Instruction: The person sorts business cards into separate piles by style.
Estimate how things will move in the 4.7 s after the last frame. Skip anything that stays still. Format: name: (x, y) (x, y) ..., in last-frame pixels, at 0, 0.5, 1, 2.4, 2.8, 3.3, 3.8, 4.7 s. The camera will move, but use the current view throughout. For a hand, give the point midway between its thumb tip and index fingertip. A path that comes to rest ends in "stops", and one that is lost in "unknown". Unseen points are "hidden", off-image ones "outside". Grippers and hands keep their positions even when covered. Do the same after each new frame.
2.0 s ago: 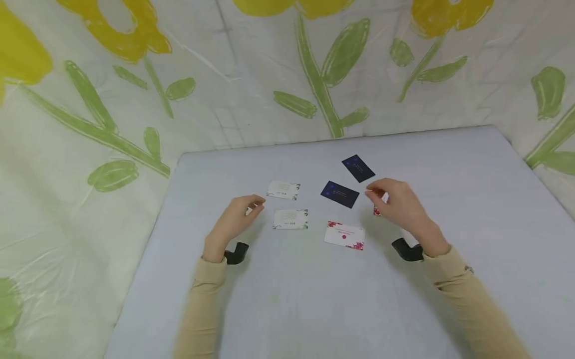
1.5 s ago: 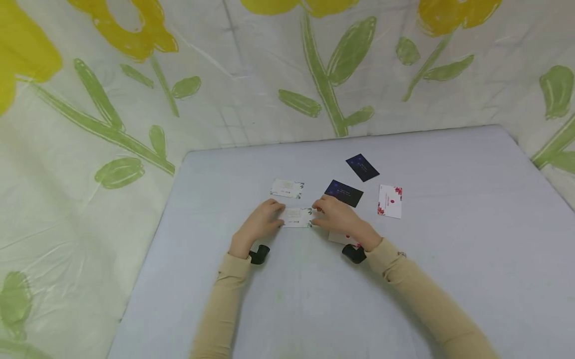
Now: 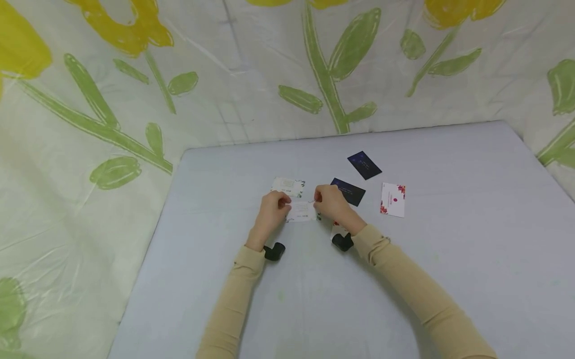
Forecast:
white business card with green leaves: (288, 187) (288, 187) (288, 187) (288, 189) (296, 190) (304, 208) (303, 211) (303, 213)
left hand: (286, 205) (286, 206) (280, 196) (275, 182) (278, 181) (286, 202) stops
right hand: (313, 203) (312, 203) (311, 196) (294, 186) (305, 182) (312, 201) stops

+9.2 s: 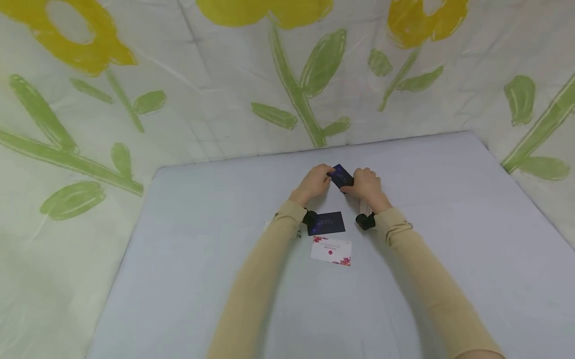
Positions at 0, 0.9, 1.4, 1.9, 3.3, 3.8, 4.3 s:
dark blue business card: (341, 177) (335, 185) (330, 194) (325, 219) (325, 232) (331, 242) (331, 242)
white business card with red flowers: (366, 207) (366, 207) (366, 207) (366, 207) (366, 207) (366, 207) (380, 213)
left hand: (330, 173) (323, 184) (314, 185) (308, 209) (307, 219) (345, 211) (368, 214)
right hand: (346, 185) (340, 187) (338, 184) (335, 205) (333, 216) (362, 197) (364, 207)

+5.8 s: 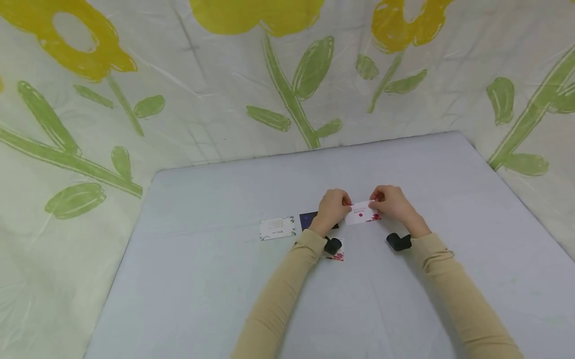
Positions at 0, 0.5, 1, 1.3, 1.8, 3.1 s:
white business card with red flowers: (334, 252) (334, 252) (334, 252) (334, 252) (319, 251) (355, 214)
left hand: (347, 206) (347, 208) (325, 216) (315, 237) (315, 243) (341, 203)
right hand: (368, 203) (368, 206) (353, 209) (334, 238) (331, 249) (366, 200)

